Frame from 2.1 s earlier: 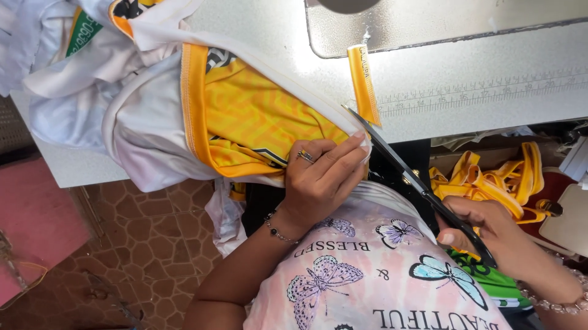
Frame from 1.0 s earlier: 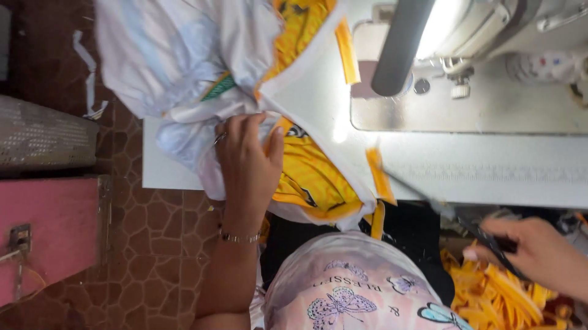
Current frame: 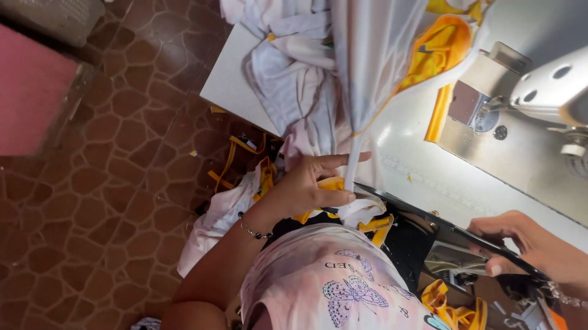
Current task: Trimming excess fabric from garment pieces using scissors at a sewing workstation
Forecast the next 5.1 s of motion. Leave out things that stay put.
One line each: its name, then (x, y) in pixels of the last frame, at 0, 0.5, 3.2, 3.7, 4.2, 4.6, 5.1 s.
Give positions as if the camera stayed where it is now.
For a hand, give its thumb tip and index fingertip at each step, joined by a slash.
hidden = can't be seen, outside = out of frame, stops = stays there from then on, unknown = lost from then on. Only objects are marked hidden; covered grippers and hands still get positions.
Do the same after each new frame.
black tailor scissors: (441, 223) (432, 205) (557, 197) stops
white and yellow jersey: (308, 179) (283, 170) (256, 221) stops
white and yellow jersey: (395, 55) (372, 55) hidden hidden (389, 77) (410, 6) (409, 89)
yellow trim scrap: (375, 225) (375, 225) (375, 225) (388, 204) hidden hidden hidden
left hand: (354, 198)/(369, 157) (340, 202)/(359, 163) (282, 196)/(275, 182) (376, 220)/(381, 214) (389, 238)/(402, 237) outside (341, 138)/(334, 130)
right hand: (481, 260)/(482, 262) (479, 249)/(482, 241) unknown

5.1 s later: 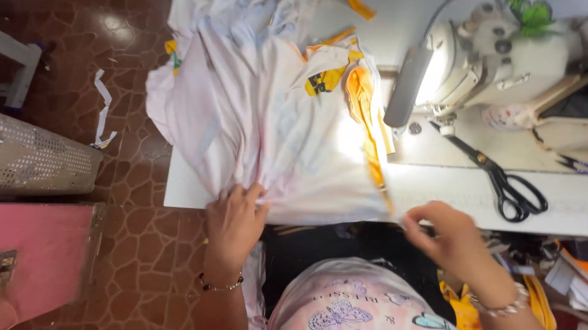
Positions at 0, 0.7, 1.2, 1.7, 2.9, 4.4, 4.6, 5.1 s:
black tailor scissors: (484, 161) (484, 161) (486, 162) (480, 202) (478, 234) (482, 245) (465, 238) (455, 232)
white and yellow jersey: (294, 142) (307, 154) (322, 152) (318, 151) (320, 155) (311, 159) stops
left hand: (265, 197)/(259, 192) (365, 178)/(367, 164) (364, 200)/(377, 194) (382, 191)/(380, 190) (375, 207)/(363, 201) (381, 213)/(385, 193) (379, 216)/(388, 190) (383, 223)/(387, 188)
right hand: (404, 225)/(407, 223) (452, 215)/(452, 210) (510, 203)/(515, 182) (506, 257)/(500, 237) (501, 284)/(506, 272) (529, 287)/(522, 272) (512, 277)/(510, 264) (495, 266)/(495, 256)

